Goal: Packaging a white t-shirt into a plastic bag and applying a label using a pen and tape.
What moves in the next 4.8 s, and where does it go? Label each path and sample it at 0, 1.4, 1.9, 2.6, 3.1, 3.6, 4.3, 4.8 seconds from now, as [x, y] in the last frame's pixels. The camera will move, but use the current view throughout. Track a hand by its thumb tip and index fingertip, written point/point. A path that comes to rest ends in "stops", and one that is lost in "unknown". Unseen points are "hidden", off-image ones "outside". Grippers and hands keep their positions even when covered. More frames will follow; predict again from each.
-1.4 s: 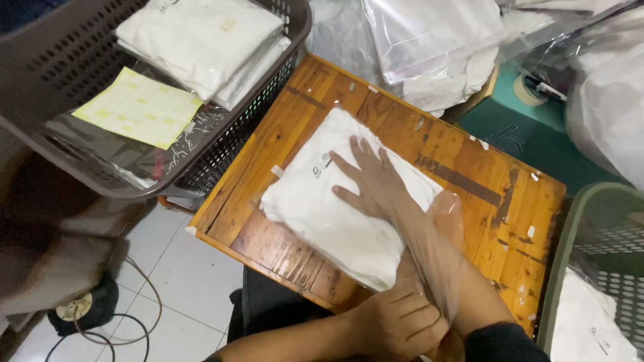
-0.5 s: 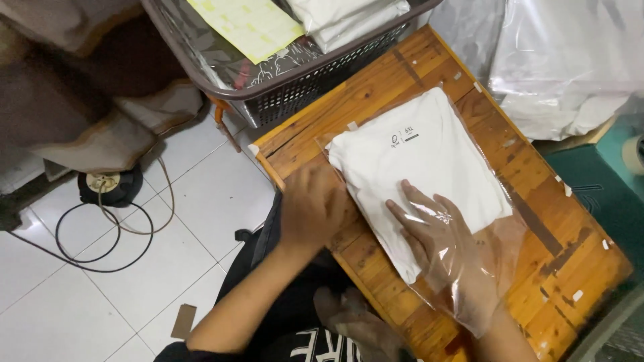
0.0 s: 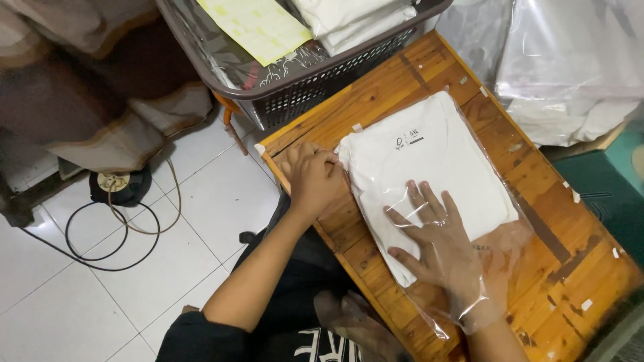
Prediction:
white t-shirt in clear plastic bag: [428, 189] [428, 192] [430, 177] [427, 160] [429, 161] [427, 165] [427, 168] [434, 169]
left hand: [338, 166]/[335, 166] [388, 251]/[387, 227] [396, 309]/[406, 274] [392, 308]/[397, 255] [394, 305]/[402, 256] [395, 308]/[402, 258] [383, 309]/[380, 251] [373, 330]/[380, 321]
right hand: [388, 252]/[386, 213] [397, 256]/[395, 214] [379, 226]/[396, 178] [359, 221]/[377, 159] [368, 223]/[371, 175] [368, 229]/[375, 182] [432, 246]/[471, 211] [381, 270]/[394, 225]

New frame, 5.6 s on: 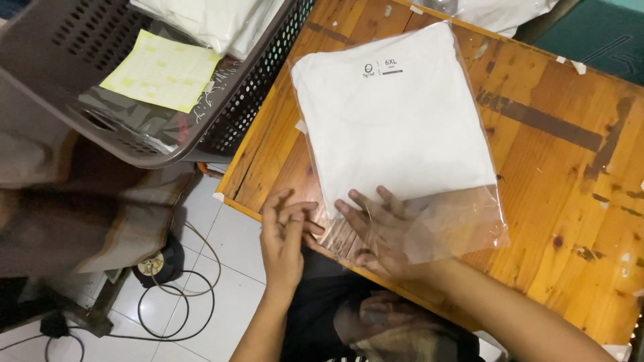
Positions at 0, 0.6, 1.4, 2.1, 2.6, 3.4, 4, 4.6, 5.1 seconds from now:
white t-shirt in clear plastic bag: [392, 126] [396, 129] [395, 140] [388, 141] [393, 142] [386, 129] [394, 145] [397, 145] [385, 178]
left hand: [298, 213]/[291, 193] [331, 208]/[315, 188] [323, 224]/[301, 196] [344, 116]/[333, 76] [323, 107]/[313, 72] [383, 221]/[395, 181] [332, 211]/[319, 193] [325, 233]/[316, 204] [296, 258]/[285, 235]
right hand: [352, 269]/[336, 215] [390, 258]/[391, 201] [461, 306]/[461, 263] [415, 102]/[435, 58] [394, 70]/[402, 40] [445, 162]/[457, 118] [492, 168]/[498, 161] [502, 193]/[496, 189] [489, 256]/[484, 229]

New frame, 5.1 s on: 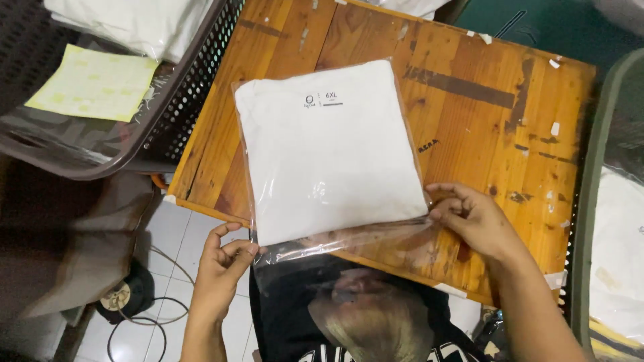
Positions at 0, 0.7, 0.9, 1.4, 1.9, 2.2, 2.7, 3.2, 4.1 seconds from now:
white t-shirt in clear plastic bag: [330, 156] [331, 218] [329, 216] [328, 220] [326, 228] [324, 229] [327, 218] [327, 216] [324, 223]
left hand: [255, 248]/[242, 228] [243, 303]/[225, 281] [253, 306]/[234, 275] [252, 309]/[238, 286] [239, 300]/[233, 293] [238, 302]/[226, 285] [243, 303]/[240, 300] [242, 291]/[238, 289] [232, 279]/[224, 266]
right hand: [434, 213]/[427, 190] [432, 295]/[426, 261] [422, 301]/[418, 272] [417, 302]/[418, 286] [425, 295]/[424, 290] [418, 324]/[422, 301] [412, 313]/[407, 303] [408, 300]/[406, 295] [415, 287]/[421, 276]

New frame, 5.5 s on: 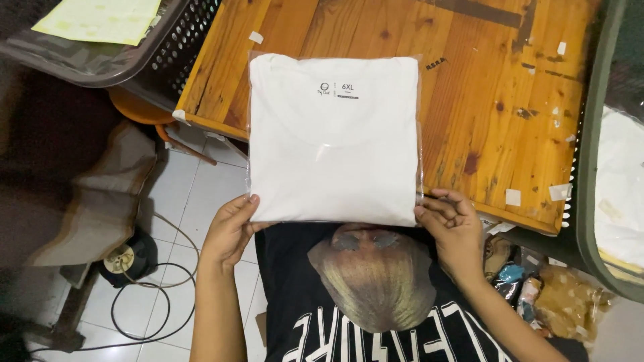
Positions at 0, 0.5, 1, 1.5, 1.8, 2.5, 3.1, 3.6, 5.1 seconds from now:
white t-shirt in clear plastic bag: [334, 139] [336, 140] [333, 153] [335, 152] [340, 154] [372, 49] [373, 43] [371, 50] [372, 63]
left hand: [257, 195]/[269, 191] [253, 189]/[262, 179] [247, 204]/[257, 193] [249, 193]/[262, 187] [258, 193]/[264, 182] [350, 78]/[318, 34] [371, 106]/[335, 54] [380, 60]/[349, 20] [363, 42]/outside
right hand: [417, 208]/[433, 189] [421, 202]/[436, 183] [418, 216]/[435, 180] [424, 197]/[446, 173] [432, 192]/[456, 163] [404, 63]/[414, 23] [392, 100]/[404, 53] [377, 48]/[375, 19] [384, 13]/outside

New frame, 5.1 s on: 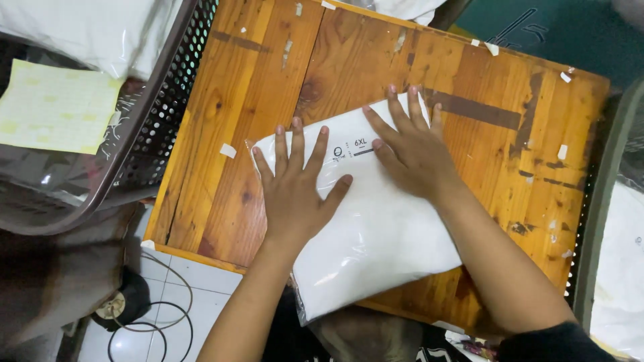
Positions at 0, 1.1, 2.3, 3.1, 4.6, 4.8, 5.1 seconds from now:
white t-shirt in clear plastic bag: [360, 201] [356, 196] [296, 111] [298, 127] stops
roll of masking tape: hidden hidden outside [503, 59] [456, 134] [451, 138] [447, 143]
dark green pen: hidden hidden hidden [499, 48] [474, 113] [469, 116] [462, 112]
small thread snips: hidden hidden hidden hidden [475, 136] [473, 139] [461, 147]
left hand: [349, 175]/[324, 126] [364, 276]/[356, 222] [315, 204]/[299, 176] [329, 218]/[321, 180] [442, 132]/[443, 125] [434, 128]/[435, 129] [418, 131]/[418, 146]
right hand: [373, 138]/[366, 104] [412, 228]/[420, 185] outside [481, 69]/[524, 49] [428, 166]/[476, 133] [425, 169]/[477, 134] [421, 166]/[465, 136]

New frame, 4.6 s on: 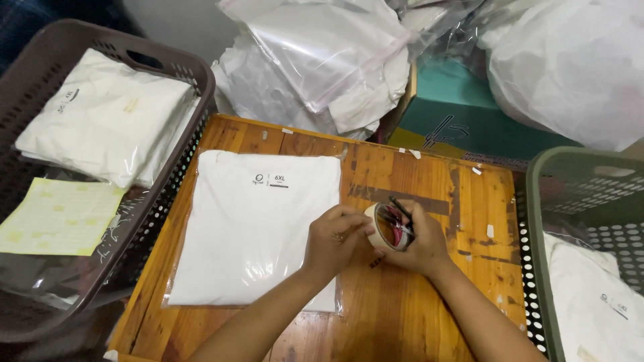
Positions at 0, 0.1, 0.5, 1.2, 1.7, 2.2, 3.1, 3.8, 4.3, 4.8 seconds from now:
roll of masking tape: [387, 227] [385, 230] [383, 234] [376, 234] [371, 245] [372, 252] [372, 253] [381, 251] [384, 253] [372, 247]
dark green pen: [401, 209] [397, 211] [394, 208] [404, 197] [419, 224] [429, 211] [423, 222] [403, 252] [398, 265] [392, 216]
small thread snips: [395, 230] [394, 233] [390, 239] [385, 230] [400, 236] [410, 238] [410, 238] hidden hidden hidden
left hand: [374, 227]/[374, 222] [368, 223]/[369, 224] [356, 227]/[356, 239] [363, 224]/[352, 227] [377, 247]/[371, 209] [380, 248]/[382, 226] [381, 254]/[376, 226] [398, 275]/[390, 247] [399, 277]/[391, 245] [385, 248]/[352, 201]
right hand: [371, 254]/[406, 224] [369, 257]/[406, 225] [368, 254]/[401, 226] [395, 220]/[409, 221] [416, 222]/[429, 237] [408, 269]/[420, 226] [417, 223]/[426, 236] [408, 238]/[416, 247] [401, 239]/[413, 255] [370, 287]/[393, 232]

